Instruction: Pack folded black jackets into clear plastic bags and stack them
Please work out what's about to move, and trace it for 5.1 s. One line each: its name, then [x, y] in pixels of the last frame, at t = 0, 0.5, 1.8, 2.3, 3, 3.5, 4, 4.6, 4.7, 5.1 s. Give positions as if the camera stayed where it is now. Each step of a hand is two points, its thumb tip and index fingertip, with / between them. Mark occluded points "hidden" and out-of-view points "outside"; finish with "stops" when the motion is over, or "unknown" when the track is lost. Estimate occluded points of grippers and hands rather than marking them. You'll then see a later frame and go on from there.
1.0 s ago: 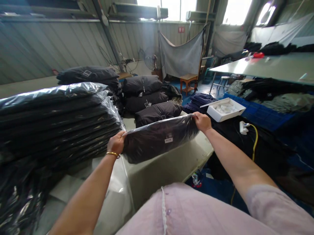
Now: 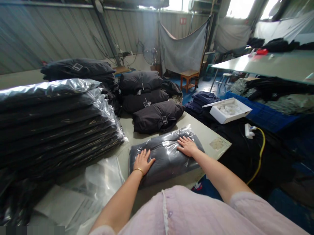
black jacket packed in clear plastic bag: [166, 157] [166, 157] [168, 160] [168, 160] [169, 160] [170, 164] [168, 168] [129, 161] [124, 162] outside
left hand: [155, 159]/[151, 150] [153, 162]/[148, 152] [145, 177]/[143, 166] [144, 180]/[140, 170] [142, 169]/[139, 177] [142, 175]/[139, 180] [140, 180]/[135, 170] [55, 205]/[60, 184] [39, 212]/[45, 189] unknown
right hand: [177, 148]/[177, 140] [182, 147]/[183, 139] [191, 159]/[193, 149] [191, 159]/[192, 150] [195, 149]/[203, 151] [193, 153]/[199, 155] unknown

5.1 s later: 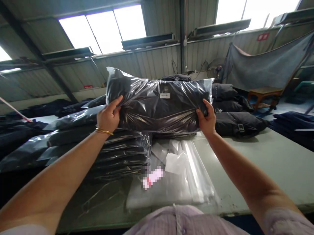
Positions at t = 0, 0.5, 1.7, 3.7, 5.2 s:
black jacket packed in clear plastic bag: [159, 104] [109, 100] [145, 88] hidden hidden
folded black jacket with hang tags: [236, 123] [236, 123] [236, 123] [233, 115] [251, 149]
left hand: [120, 108]/[120, 98] [86, 100]/[68, 95] [208, 168]/[212, 159] [212, 120]/[205, 119] [221, 149]/[216, 144]
right hand: [200, 111]/[204, 101] [129, 97]/[132, 92] [232, 163]/[230, 159] [264, 121]/[265, 117] [294, 157]/[296, 157]

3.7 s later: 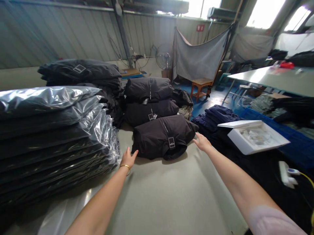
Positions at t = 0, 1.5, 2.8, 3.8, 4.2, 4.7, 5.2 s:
folded black jacket with hang tags: [164, 137] [177, 201] [181, 188] stops
left hand: [137, 151]/[130, 147] [140, 213]/[139, 198] [185, 227]/[185, 217] [181, 223]/[180, 215] outside outside/[192, 212] [189, 233]/[192, 222]
right hand: [194, 140]/[195, 133] [217, 202]/[219, 193] [185, 229]/[191, 219] outside/[203, 232] outside/[190, 221] outside/[191, 229] outside

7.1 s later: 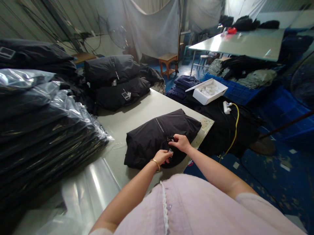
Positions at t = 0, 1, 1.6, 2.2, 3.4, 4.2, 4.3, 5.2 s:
left hand: [172, 151]/[171, 158] [165, 143]/[163, 142] [164, 143]/[163, 142] [167, 155]/[171, 142] [161, 138]/[163, 137] [160, 137]/[161, 135] [160, 137]/[161, 134] [164, 149]/[165, 144]
right hand: [169, 142]/[175, 143] [171, 136]/[172, 138] [171, 136]/[172, 137] [173, 135]/[172, 133] unknown

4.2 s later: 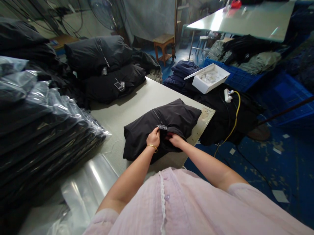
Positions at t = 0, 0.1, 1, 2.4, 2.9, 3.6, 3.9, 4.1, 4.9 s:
folded black jacket with hang tags: [161, 128] [161, 128] [162, 130] [162, 132] [162, 134] [161, 134] [166, 132] [170, 129] [167, 119]
left hand: [159, 131]/[160, 128] [159, 130]/[160, 127] [164, 143]/[165, 137] [164, 132]/[160, 133] [151, 140]/[142, 133] [150, 142]/[141, 135] [160, 143]/[151, 140] [151, 143]/[144, 139] [163, 136]/[157, 131]
right hand: [166, 138]/[165, 137] [166, 139]/[165, 137] [173, 149]/[170, 146] [167, 130]/[170, 130] [170, 123]/[169, 114] [172, 123]/[170, 114] [170, 113]/[169, 107] [162, 122]/[163, 116] [167, 133]/[161, 123]

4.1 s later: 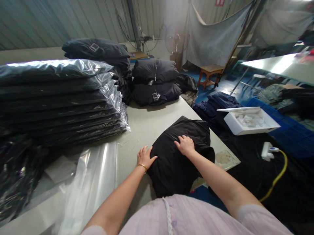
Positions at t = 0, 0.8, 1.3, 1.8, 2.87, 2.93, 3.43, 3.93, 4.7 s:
folded black jacket with hang tags: [180, 153] [181, 142] [184, 144] [198, 147] stops
clear plastic bag: hidden [80, 197] [80, 197] [80, 197] [76, 202] [76, 202] [81, 199] [87, 196] [98, 189]
left hand: [156, 156]/[152, 149] [169, 157]/[167, 148] [169, 155]/[165, 146] [140, 178]/[138, 167] [101, 200]/[105, 194] [101, 203]/[105, 196] [79, 207]/[82, 198] [81, 195]/[89, 187] [58, 202]/[67, 187]
right hand: [175, 142]/[179, 137] [175, 155]/[174, 143] [175, 157]/[176, 144] [181, 154]/[185, 144] [57, 202]/[63, 194] [72, 189]/[74, 187] [123, 170]/[124, 173] [110, 169]/[110, 172] unknown

